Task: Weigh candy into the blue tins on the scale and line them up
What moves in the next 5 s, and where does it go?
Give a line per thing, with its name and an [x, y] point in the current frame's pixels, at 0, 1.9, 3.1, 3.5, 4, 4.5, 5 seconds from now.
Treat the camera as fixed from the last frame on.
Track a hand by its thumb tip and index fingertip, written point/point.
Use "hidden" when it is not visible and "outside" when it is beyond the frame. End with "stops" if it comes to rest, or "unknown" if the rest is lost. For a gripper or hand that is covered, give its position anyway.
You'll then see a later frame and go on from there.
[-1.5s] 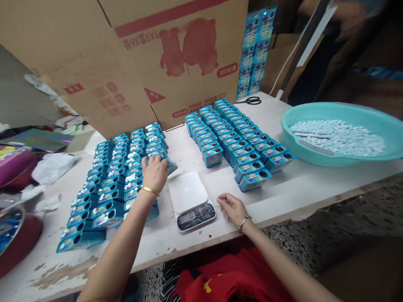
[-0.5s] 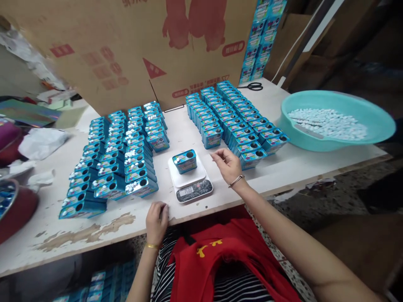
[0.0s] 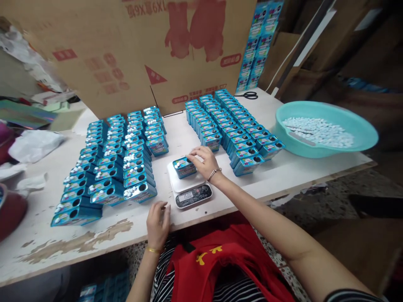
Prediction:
blue candy tin: [184, 167] [184, 167] [184, 167] [184, 167] [184, 167] [211, 149] [213, 148]
blue candy tin: [157, 145] [157, 145] [157, 145] [157, 145] [157, 145] [157, 145] [157, 135]
handful of white candies: hidden [294, 119] [214, 158] [198, 160] [202, 161] [223, 190] [223, 192]
left hand: [169, 207]/[169, 203] [167, 210]/[166, 203] [168, 214]/[166, 210] [168, 214]/[167, 210] [170, 209]/[165, 198] [209, 153]/[209, 143] [173, 138]/[170, 133]
right hand: [189, 154]/[190, 157] [283, 109]/[283, 112] [207, 154]/[208, 154] [192, 157]/[192, 158] [196, 158]/[199, 158] [218, 182]/[216, 186] [218, 183]/[215, 187]

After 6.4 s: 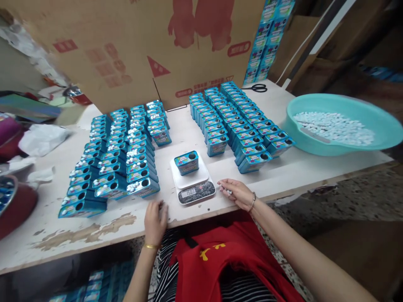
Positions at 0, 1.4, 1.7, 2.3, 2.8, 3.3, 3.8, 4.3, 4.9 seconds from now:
blue candy tin: [187, 163] [187, 163] [187, 163] [187, 163] [206, 170] [217, 161] [222, 160] [218, 148] [218, 148]
blue candy tin: [161, 136] [161, 136] [161, 136] [161, 136] [161, 136] [161, 136] [161, 136] [161, 136] [173, 141]
handful of white candies: [226, 191] [211, 158] [227, 189] [212, 185] [220, 175] [246, 165] [247, 162] [235, 192] [234, 194]
left hand: [167, 205]/[166, 204] [166, 207]/[166, 205] [167, 206]/[167, 204] [181, 180]/[164, 163] [198, 172]/[204, 162] [221, 167]/[217, 158] [227, 166]/[221, 156] [215, 143]/[205, 129] [175, 139]/[173, 139]
right hand: [219, 181]/[219, 184] [201, 150]/[204, 153] [226, 191]/[224, 185] [209, 179]/[209, 178] [223, 162]/[218, 166] [244, 151]/[236, 154] [243, 151]/[236, 146] [230, 182]/[226, 184] [229, 186]/[228, 188]

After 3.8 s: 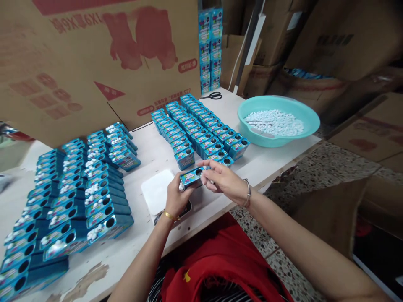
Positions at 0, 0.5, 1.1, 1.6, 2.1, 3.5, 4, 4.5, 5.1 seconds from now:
blue candy tin: [193, 178] [188, 165] [188, 165] [188, 165] [188, 165] [188, 165] [188, 165] [188, 165] hidden
blue candy tin: [127, 160] [127, 160] [142, 167] [161, 187] [157, 186] stops
handful of white candies: [210, 180] [209, 210] [209, 211] [209, 221] [203, 216] hidden hidden [251, 123] [161, 176]
left hand: [197, 184]/[190, 175] [182, 162]/[170, 150] [140, 168]/[139, 167] [162, 187]/[158, 181] [148, 235]/[147, 230] unknown
right hand: [202, 172]/[197, 165] [202, 201]/[201, 202] [203, 204]/[203, 205] [207, 218]/[207, 215] [196, 211]/[199, 209] [267, 113]/[271, 115] unknown

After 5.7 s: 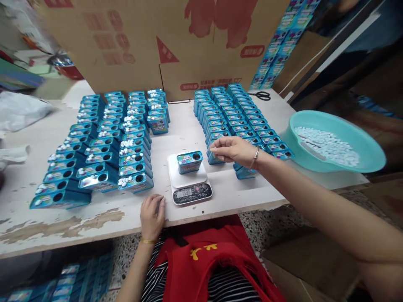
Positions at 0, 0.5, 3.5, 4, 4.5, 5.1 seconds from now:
blue candy tin: [158, 124] [158, 124] [158, 124] [191, 157] [188, 160] [188, 160]
handful of white candies: [218, 154] [204, 149] hidden hidden [343, 145] [205, 149]
left hand: [164, 201]/[165, 199] [164, 201]/[165, 198] [158, 123]/[158, 123] [195, 157]/[190, 157] [176, 186]/[173, 182] [169, 206]/[168, 200]
right hand: [208, 151]/[211, 150] [198, 152]/[198, 152] unknown

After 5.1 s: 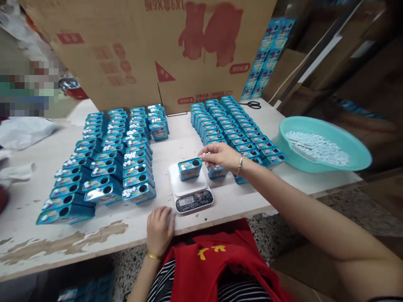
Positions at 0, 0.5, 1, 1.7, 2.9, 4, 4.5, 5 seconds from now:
blue candy tin: [190, 169] [190, 169] [190, 169] [190, 169] [197, 165] [200, 172] [222, 174] [222, 174]
handful of white candies: [205, 157] [206, 158] [207, 159] hidden [214, 193] [244, 200] [243, 200] [239, 198]
left hand: [174, 215]/[172, 209] [173, 214]/[172, 209] [174, 214]/[173, 210] [176, 192]/[173, 180] [207, 163]/[208, 163] [212, 175]/[212, 164] [219, 154]/[219, 140] [167, 131]/[166, 133]
right hand: [198, 159]/[200, 158] [194, 164]/[192, 161] [200, 155]/[204, 156] [202, 156]/[204, 161] [212, 176]/[205, 186] [245, 189]/[240, 191] [243, 190]/[236, 192] [239, 188]/[233, 193]

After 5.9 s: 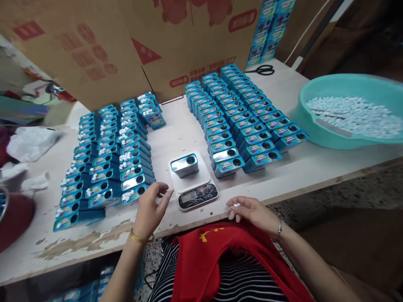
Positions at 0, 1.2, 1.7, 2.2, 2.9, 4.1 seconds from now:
handful of white candies: [236, 206] hidden hidden [335, 100] [186, 158] [190, 152]
right hand: [230, 206]/[228, 208] [314, 97]/[320, 98] [319, 95]/[321, 97] [323, 87]/[315, 92] [186, 164]/[183, 162] [185, 157]/[182, 157]

